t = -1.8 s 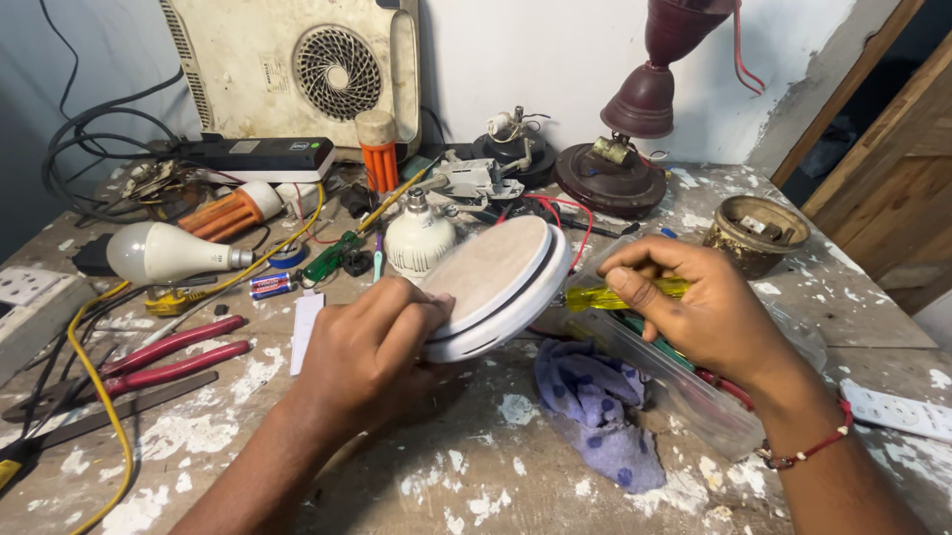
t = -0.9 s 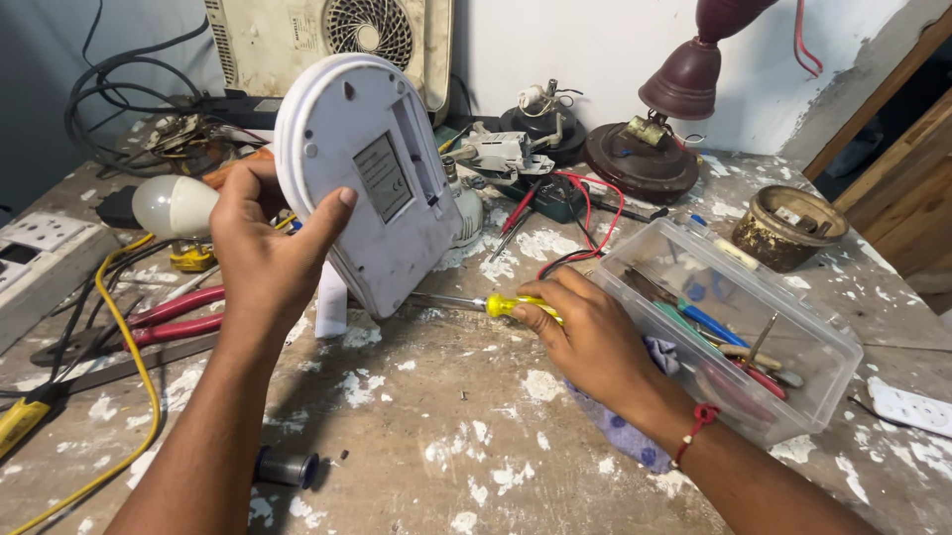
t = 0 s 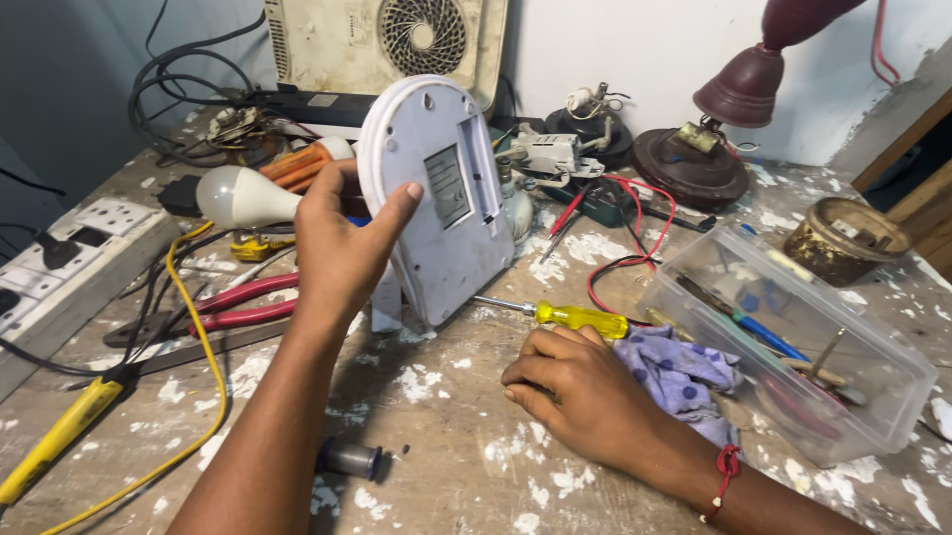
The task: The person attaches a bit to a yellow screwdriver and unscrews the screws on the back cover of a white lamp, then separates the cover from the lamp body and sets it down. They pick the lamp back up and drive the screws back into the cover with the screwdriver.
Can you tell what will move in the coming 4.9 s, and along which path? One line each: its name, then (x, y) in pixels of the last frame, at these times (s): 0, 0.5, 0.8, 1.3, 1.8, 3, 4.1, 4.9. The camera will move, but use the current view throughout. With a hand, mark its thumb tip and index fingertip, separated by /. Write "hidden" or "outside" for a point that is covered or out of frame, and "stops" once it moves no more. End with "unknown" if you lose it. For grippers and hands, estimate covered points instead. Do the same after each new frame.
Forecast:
white round-topped lamp (scale-like device): (439, 201) (430, 194) (470, 188) (631, 290) (656, 313) (569, 274) (656, 289) (648, 281)
clear plastic toolbox with hinged lid: (788, 345) (788, 345) (788, 345) (788, 345) (788, 345) (788, 345) (796, 308) (764, 311)
left hand: (414, 191)/(386, 178) (408, 196)/(379, 175) (456, 217)/(422, 176) (585, 354)/(595, 298) (632, 385)/(643, 332) (569, 346)/(548, 306) (637, 348)/(655, 307) (632, 343)/(648, 299)
right hand: (512, 396)/(512, 384) (525, 375)/(536, 358) (692, 378)/(695, 357) outside outside outside (888, 418)/(910, 400) (929, 281)/(903, 286)

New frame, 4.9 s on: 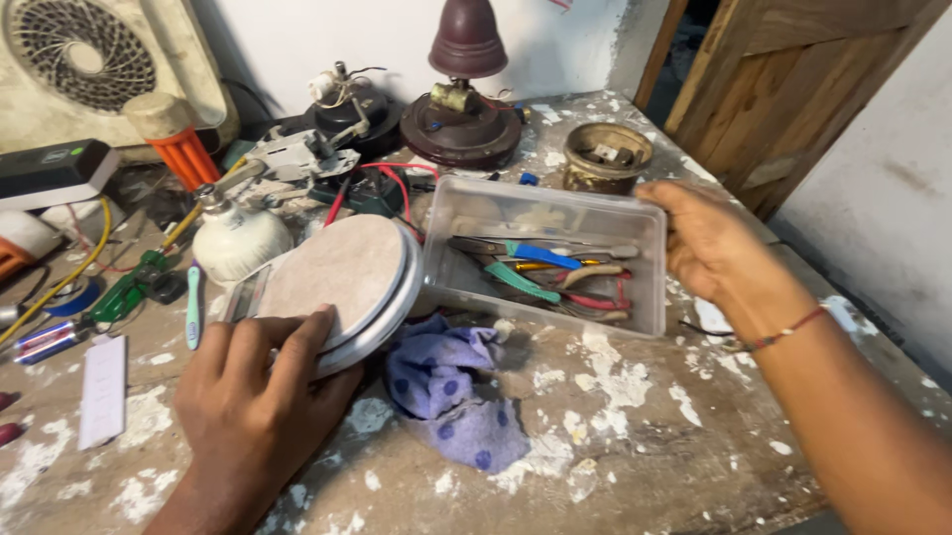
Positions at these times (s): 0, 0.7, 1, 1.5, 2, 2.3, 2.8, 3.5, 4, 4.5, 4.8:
white round-topped lamp (scale-like device): (336, 291) (320, 286) (319, 286) (324, 286) (320, 288) (292, 303) (282, 328) (292, 323) (302, 320) stops
clear plastic toolbox with hinged lid: (544, 256) (576, 233) (580, 214) (559, 216) (549, 219) stops
left hand: (349, 361)/(328, 316) (340, 363)/(314, 313) (339, 364)/(311, 312) (344, 359)/(319, 309) (330, 366)/(302, 314) (295, 383)/(268, 324) (305, 396)/(298, 341) (308, 387)/(301, 335) (310, 387)/(307, 334) stops
right hand: (649, 188)/(636, 198) (694, 201)/(690, 185) (698, 187)/(689, 169) (660, 174)/(684, 143) (630, 380)/(642, 369) (627, 377)/(641, 362) (519, 388)/(527, 370) (583, 356)/(587, 340) (582, 347)/(593, 352) (581, 359)/(590, 354) (583, 362)/(579, 346)

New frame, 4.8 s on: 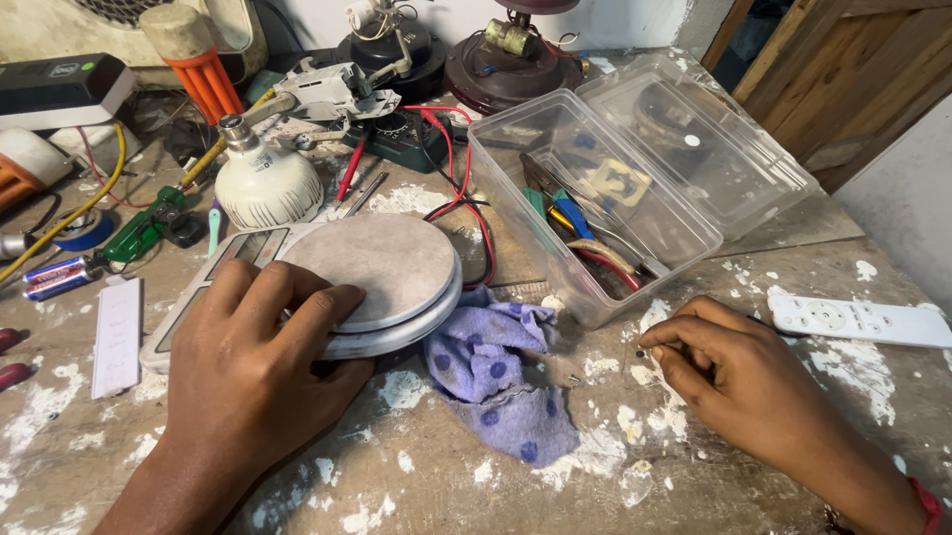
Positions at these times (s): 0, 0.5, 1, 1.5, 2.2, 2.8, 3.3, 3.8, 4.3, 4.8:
white round-topped lamp (scale-like device): (342, 285) (341, 284) (364, 282) (362, 282) (356, 280) (243, 255) (137, 199) (36, 156) outside (78, 232)
yellow screwdriver: (406, 296) (406, 296) (406, 296) (406, 296) (406, 296) (406, 296) (406, 296) (406, 296) (401, 289) (471, 216)
purple polka-dot cloth: (495, 374) (495, 374) (495, 374) (495, 374) (495, 374) (498, 299) (416, 186) (379, 212) (408, 203) (408, 203)
left hand: (353, 363)/(353, 302) (354, 362)/(351, 302) (357, 362)/(350, 309) (366, 371)/(355, 305) (347, 359)/(338, 306) (254, 333)/(195, 264) (143, 275)/(41, 199) (70, 238)/outside outside outside
right hand: (648, 357)/(642, 338) (643, 366)/(650, 344) (827, 379)/(832, 372) (836, 392)/(840, 379) (663, 395)/(657, 348) (494, 319)/(505, 274) (401, 180)/(402, 142) (360, 220)/(379, 174) (346, 336)/(343, 288) (418, 262)/(430, 239)

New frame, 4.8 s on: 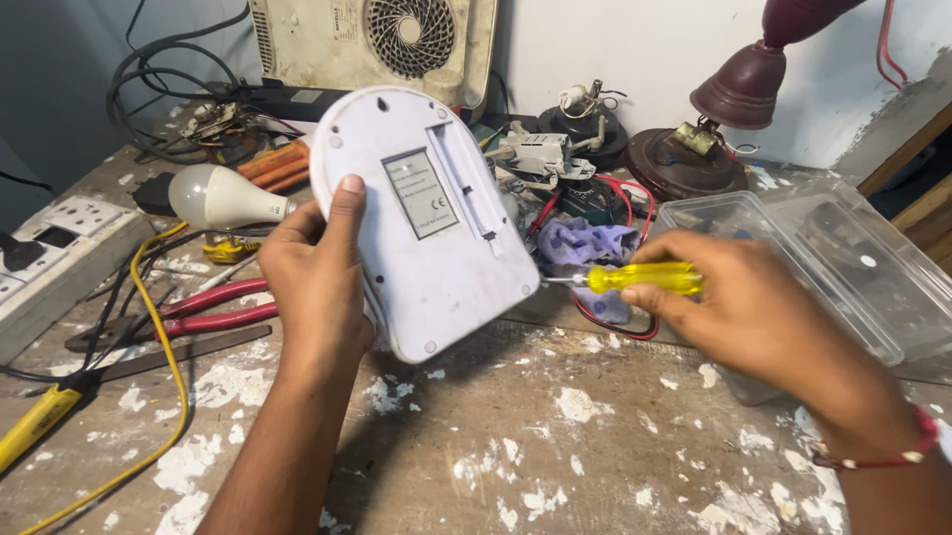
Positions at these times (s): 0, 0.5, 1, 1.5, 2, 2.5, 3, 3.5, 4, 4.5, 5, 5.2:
white round-topped lamp (scale-like device): (427, 223) (505, 259) (505, 270) (522, 270) (521, 267) (503, 255) (484, 255) (484, 256) (502, 265) (503, 263) (508, 269) (510, 271)
yellow screwdriver: (625, 278) (698, 296) (680, 295) (696, 311) (749, 327) (679, 301) (588, 185) (585, 177) (637, 177) (623, 181) (618, 195) (608, 197)
left hand: (350, 183)/(361, 188) (448, 223)/(451, 229) (452, 232)/(454, 241) (460, 231)/(466, 238) (463, 230)/(466, 237) (450, 220)/(430, 196) (420, 210)/(386, 167) (428, 203)/(405, 150) (437, 211)/(430, 172) (443, 215)/(433, 166) (455, 218)/(442, 161) (455, 220)/(442, 159)
right hand: (642, 304)/(646, 289) (708, 265)/(732, 267) (724, 273)/(762, 270) (735, 294)/(779, 295) (769, 328)/(837, 318) (698, 321)/(783, 293) (612, 164)/(669, 131) (601, 158)/(647, 128) (669, 149)/(697, 127) (638, 167)/(695, 121) (646, 188)/(710, 139) (635, 197)/(704, 140)

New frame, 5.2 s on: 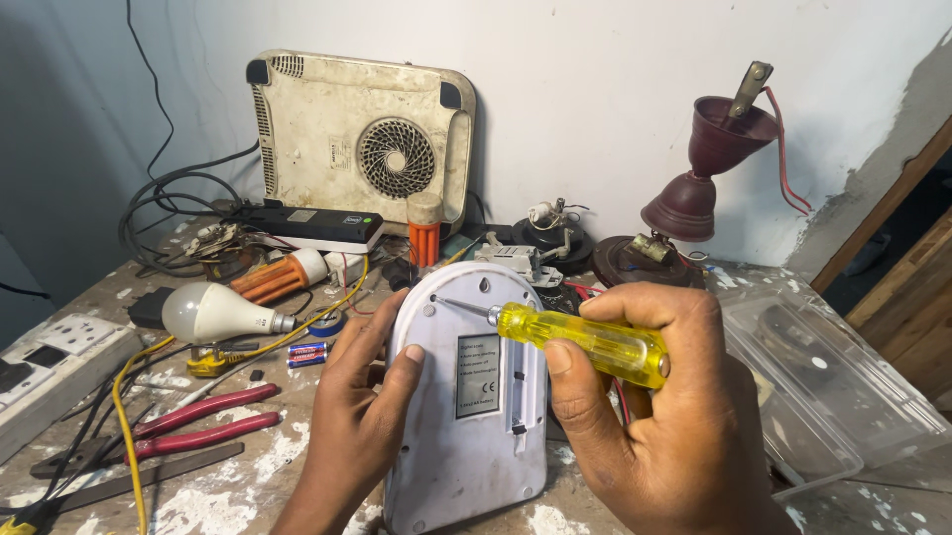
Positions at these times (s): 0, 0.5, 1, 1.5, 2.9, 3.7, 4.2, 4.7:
white round-topped lamp (scale-like device): (469, 398) (468, 398) (468, 400) (467, 400) (470, 402) (475, 392) (484, 386) (484, 384)
yellow screwdriver: (553, 330) (552, 332) (559, 322) (550, 327) (549, 327) (541, 306) (535, 302) (533, 303)
left hand: (416, 351)/(406, 294) (413, 351)/(405, 297) (413, 355)/(405, 297) (413, 354)/(405, 298) (409, 352)/(400, 298) (408, 368)/(412, 296) (396, 355)/(418, 292) (400, 317)/(420, 297)
right hand: (558, 353)/(611, 303) (558, 359)/(599, 306) (542, 344)/(592, 295) (535, 353)/(576, 285) (543, 354)/(606, 274) (563, 321)/(610, 237) (563, 323)/(581, 254) (560, 323)/(577, 253)

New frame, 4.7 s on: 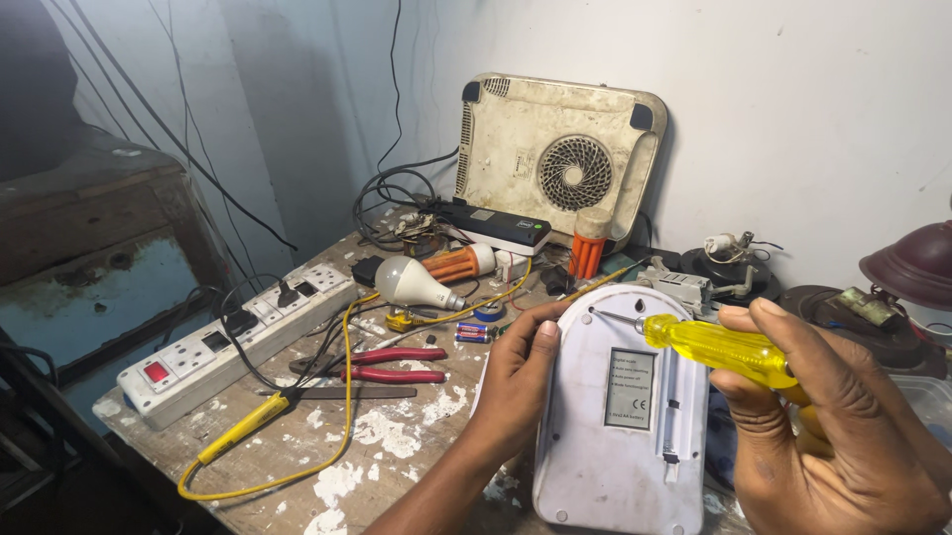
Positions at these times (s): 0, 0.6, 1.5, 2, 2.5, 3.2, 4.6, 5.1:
white round-topped lamp (scale-like device): (622, 409) (623, 413) (620, 417) (621, 472) (628, 499) (622, 487) (590, 482) (601, 473)
yellow screwdriver: (696, 340) (708, 348) (713, 357) (771, 363) (776, 380) (759, 381) (716, 394) (735, 400)
left hand: (554, 325)/(574, 312) (555, 330)/(573, 315) (550, 333)/(570, 320) (590, 364)/(614, 371) (615, 395)/(634, 407) (597, 387)/(615, 395) (565, 372)/(583, 377) (562, 360)/(576, 359)
right hand: (723, 366)/(756, 301) (716, 370)/(779, 304) (718, 379)/(770, 327) (808, 358)/(875, 293) (810, 367)/(845, 303) (797, 403)/(817, 320) (710, 416)/(779, 306) (733, 438)/(825, 348)

